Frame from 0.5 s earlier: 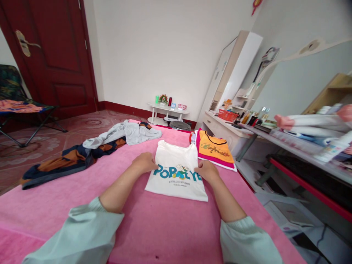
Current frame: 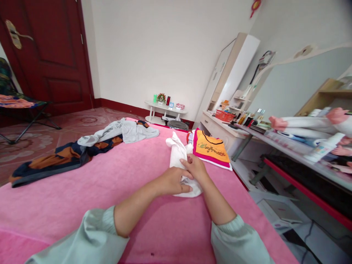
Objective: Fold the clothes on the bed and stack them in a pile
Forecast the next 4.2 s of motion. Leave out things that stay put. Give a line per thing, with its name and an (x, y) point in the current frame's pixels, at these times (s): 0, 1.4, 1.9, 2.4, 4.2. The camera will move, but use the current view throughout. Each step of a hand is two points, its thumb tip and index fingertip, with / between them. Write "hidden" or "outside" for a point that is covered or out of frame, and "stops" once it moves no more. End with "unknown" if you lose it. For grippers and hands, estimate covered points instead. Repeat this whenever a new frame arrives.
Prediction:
white Popeye T-shirt: (180, 163) (213, 143) (211, 145) (214, 141) (213, 148)
left hand: (192, 190)/(195, 181) (158, 157)/(159, 159) (158, 158)/(159, 159) (158, 157)/(159, 159) (157, 160)/(159, 160)
right hand: (182, 160)/(184, 159) (230, 142)/(232, 139) (219, 146)/(219, 145) (196, 139)/(202, 137) (170, 160)/(172, 156)

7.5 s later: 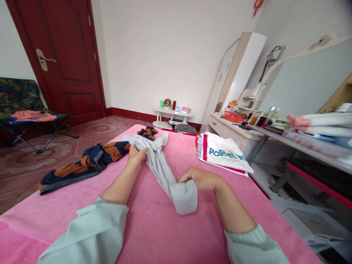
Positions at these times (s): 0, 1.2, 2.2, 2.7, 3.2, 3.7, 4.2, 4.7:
light gray T-shirt: (160, 166) (173, 192) (200, 166) (183, 139) (181, 164) (181, 163) (174, 155) (171, 179)
right hand: (184, 195)/(180, 194) (186, 171)/(182, 168) (221, 140)/(223, 138) (242, 134)/(248, 136) (210, 153)/(217, 146) (198, 169)/(203, 163) (241, 144)/(240, 144) (214, 154)/(212, 151)

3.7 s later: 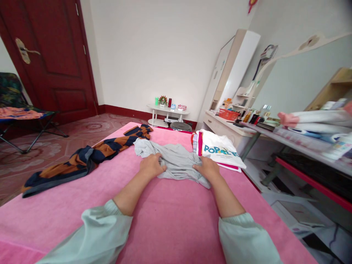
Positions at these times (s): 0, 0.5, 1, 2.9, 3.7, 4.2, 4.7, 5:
light gray T-shirt: (176, 161) (169, 153) (167, 176) (169, 150) (170, 141) (168, 150) (173, 163) (171, 195)
left hand: (166, 167)/(163, 159) (112, 131)/(109, 130) (141, 148)/(139, 145) (142, 166)/(148, 155) (127, 140)/(125, 141) (100, 154)/(98, 151) (79, 146)/(83, 145) (91, 199)/(87, 206)
right hand: (193, 166)/(198, 160) (235, 140)/(234, 141) (209, 151)/(206, 148) (200, 174)/(196, 163) (221, 153)/(221, 152) (235, 157)/(237, 156) (258, 165)/(260, 161) (240, 189)/(235, 187)

